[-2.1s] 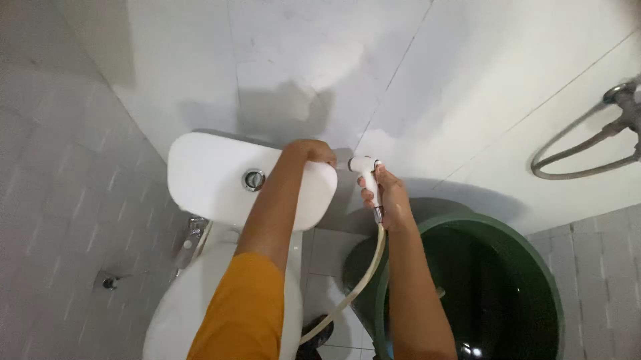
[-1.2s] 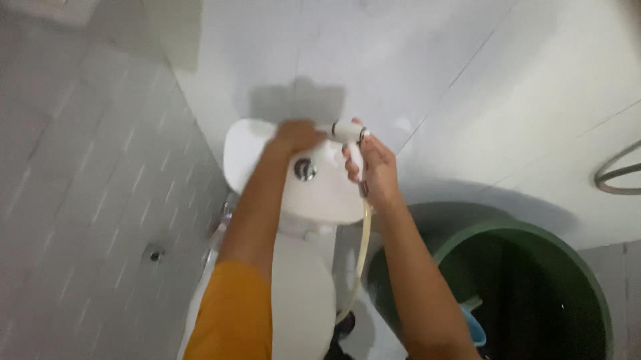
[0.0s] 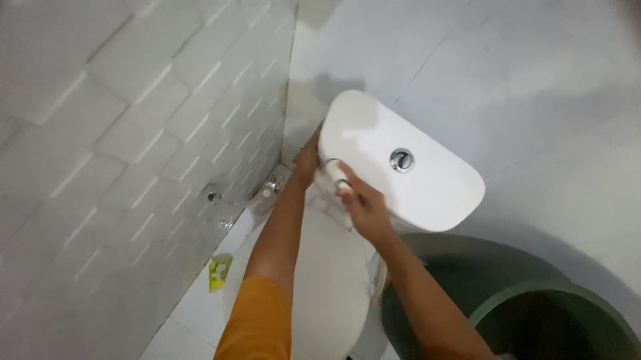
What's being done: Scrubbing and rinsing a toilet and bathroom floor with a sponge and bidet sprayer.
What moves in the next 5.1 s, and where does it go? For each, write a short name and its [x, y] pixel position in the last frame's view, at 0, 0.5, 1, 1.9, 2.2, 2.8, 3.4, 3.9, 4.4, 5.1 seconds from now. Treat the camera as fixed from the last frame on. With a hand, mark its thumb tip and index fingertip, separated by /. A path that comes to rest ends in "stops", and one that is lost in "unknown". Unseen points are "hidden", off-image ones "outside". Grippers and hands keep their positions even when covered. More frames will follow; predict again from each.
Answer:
white bidet sprayer with hose: [339, 177] [367, 207] [476, 243] [520, 265] [510, 262] [487, 224] [469, 202] [447, 213] [465, 246] [530, 270]
left hand: [324, 110]/[331, 94] [334, 142]/[331, 123] [417, 191]/[411, 164] [454, 202]/[464, 187] [468, 218]/[480, 191] [461, 189]/[469, 170] [423, 168]/[427, 141] [327, 144]/[332, 139] [360, 164]/[365, 161] [387, 203]/[410, 189]
right hand: [344, 189]/[343, 166] [372, 222]/[377, 195] [481, 259]/[481, 229] [542, 281]/[531, 250] [526, 276]/[513, 247] [504, 240]/[495, 211] [485, 218]/[475, 187] [461, 230]/[448, 199] [479, 266]/[466, 235] [562, 287]/[534, 254]

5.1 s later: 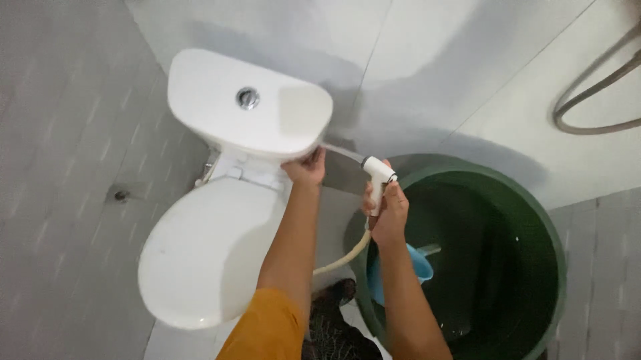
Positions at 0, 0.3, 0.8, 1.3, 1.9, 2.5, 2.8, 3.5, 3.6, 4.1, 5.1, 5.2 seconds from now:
white bidet sprayer with hose: [378, 176] [383, 167] [377, 138] [363, 140] [338, 128] [249, 130] [219, 170] [293, 178] [313, 173] [364, 169] [366, 138] [354, 147]
left hand: [278, 155]/[300, 136] [286, 151]/[300, 133] [288, 149]/[297, 133] [273, 153]/[278, 139] [228, 147]/[216, 140] [190, 155]/[205, 139] [183, 150]/[194, 131] [256, 156]/[273, 144] [273, 159]/[290, 155] [286, 155]/[296, 144] [281, 159]/[289, 145] [278, 161]/[285, 148]
right hand: [399, 183]/[386, 161] [400, 172]/[387, 155] [392, 140]/[376, 127] [382, 135]/[364, 125] [349, 133]/[343, 116] [257, 133]/[255, 107] [229, 179]/[220, 157] [301, 186]/[303, 163] [322, 182]/[321, 163] [382, 173]/[369, 158] [374, 140]/[364, 137] [367, 148]/[359, 140]

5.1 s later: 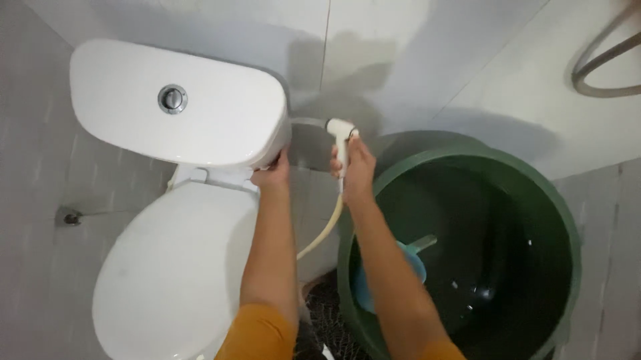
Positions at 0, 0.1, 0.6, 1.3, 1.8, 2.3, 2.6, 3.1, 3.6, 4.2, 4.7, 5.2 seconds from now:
white bidet sprayer with hose: [342, 136] [328, 148] [295, 173] [38, 188] [8, 179] [82, 184] [142, 192] [174, 231] [274, 249] outside outside outside
white oval toilet seat lid: [178, 275] [178, 275] [178, 275] [178, 275] [178, 275] [178, 275] [178, 275] [178, 275] [197, 272] [184, 296] [167, 306] [168, 303]
left hand: [251, 163]/[258, 144] [247, 167]/[254, 149] [195, 156]/[198, 145] [94, 112]/[111, 88] [74, 62]/[97, 39] [166, 120]/[192, 118] [219, 142]/[223, 138] [231, 168]/[234, 160] [266, 218]/[253, 203] [193, 304]/[177, 284] [167, 322]/[153, 303] [166, 312]/[147, 290]
right hand: [351, 138]/[340, 133] [344, 149]/[335, 138] [302, 183]/[302, 160] [57, 209]/[20, 181] [33, 197]/outside [86, 200]/[82, 176] [140, 207]/[151, 183] [177, 242]/[174, 228] [279, 264]/[279, 245] outside outside outside

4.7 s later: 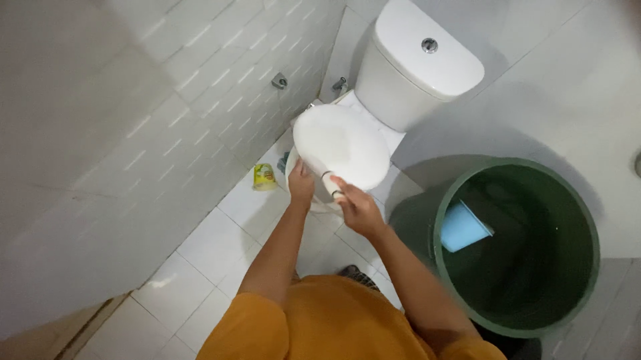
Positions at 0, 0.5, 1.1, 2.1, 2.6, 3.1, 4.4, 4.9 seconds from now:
white bidet sprayer with hose: [333, 187] [316, 164] [319, 165] [354, 211] [387, 218] [426, 216] [416, 181] [412, 167]
white oval toilet seat lid: [342, 147] [340, 148] [337, 145] [355, 152] [357, 154] [363, 154] [343, 161] [343, 161]
left hand: [306, 170]/[301, 154] [308, 164]/[299, 146] [303, 164]/[307, 146] [330, 181]/[327, 168] [364, 188]/[365, 184] [379, 187]/[385, 181] [388, 163]/[388, 150] [383, 162]/[379, 144]
right hand: [336, 196]/[333, 175] [316, 172]/[315, 153] [322, 174]/[321, 155] [356, 222]/[355, 201] [390, 225]/[389, 210] [436, 222]/[429, 211] [428, 186]/[420, 178] [418, 170]/[414, 164]

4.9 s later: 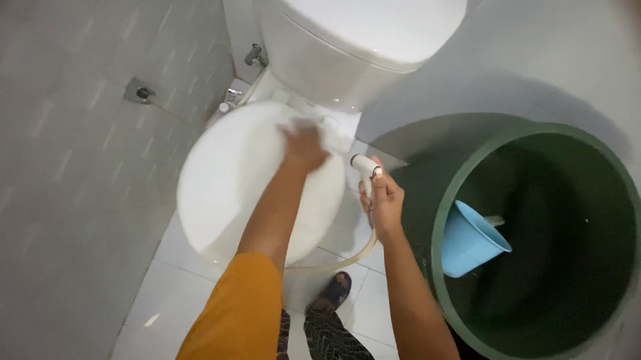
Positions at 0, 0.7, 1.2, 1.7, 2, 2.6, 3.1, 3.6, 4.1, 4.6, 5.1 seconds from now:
white bidet sprayer with hose: [366, 171] [331, 156] [297, 180] [259, 220] [239, 242] [259, 266] [304, 271] [328, 253] [361, 217] [401, 194] [402, 188]
left hand: [331, 157]/[322, 132] [277, 122]/[261, 105] [260, 130]/[236, 110] [225, 177]/[190, 169] [223, 208]/[219, 191] [235, 201]/[240, 211] [298, 256]/[299, 229] [317, 187]/[316, 182] [317, 183]/[313, 195] [324, 211]/[327, 189] [326, 204]/[323, 183]
right hand: [375, 176]/[369, 163] [340, 163]/[335, 147] [313, 192]/[307, 170] [271, 226]/[263, 204] [248, 253]/[242, 227] [271, 281]/[261, 251] [312, 280]/[302, 260] [345, 267]/[333, 242] [370, 226]/[361, 211] [411, 206]/[410, 185] [415, 201]/[410, 177]

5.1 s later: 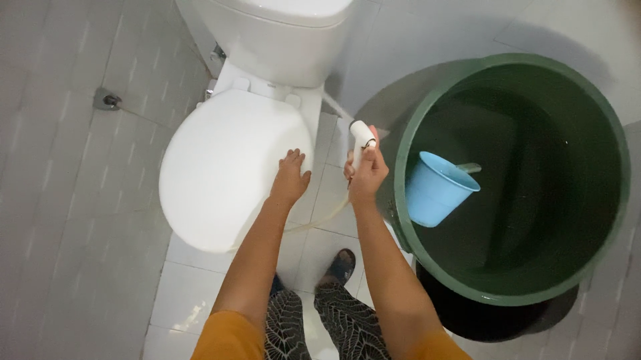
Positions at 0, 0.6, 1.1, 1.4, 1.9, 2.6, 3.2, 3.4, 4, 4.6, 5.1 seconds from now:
white bidet sprayer with hose: [362, 137] [353, 150] [335, 122] [325, 114] [282, 114] [253, 116] [236, 120] [231, 126] [292, 116] [366, 139] [331, 128]
left hand: [307, 173]/[302, 154] [308, 173]/[303, 154] [308, 171]/[304, 154] [306, 171]/[303, 154] [302, 170]/[299, 152] [237, 169]/[227, 153] [236, 176]/[230, 159] [236, 176]/[230, 159] [247, 175]/[239, 159] [299, 169]/[290, 150] [274, 172]/[264, 153]
right hand: [373, 146]/[370, 127] [362, 154]/[358, 141] [346, 129]/[341, 111] [332, 123]/[331, 105] [287, 126]/[288, 103] [257, 126]/[257, 103] [244, 132]/[241, 111] [240, 136]/[236, 115] [300, 126]/[296, 116] [372, 149]/[374, 130] [340, 140]/[340, 120]

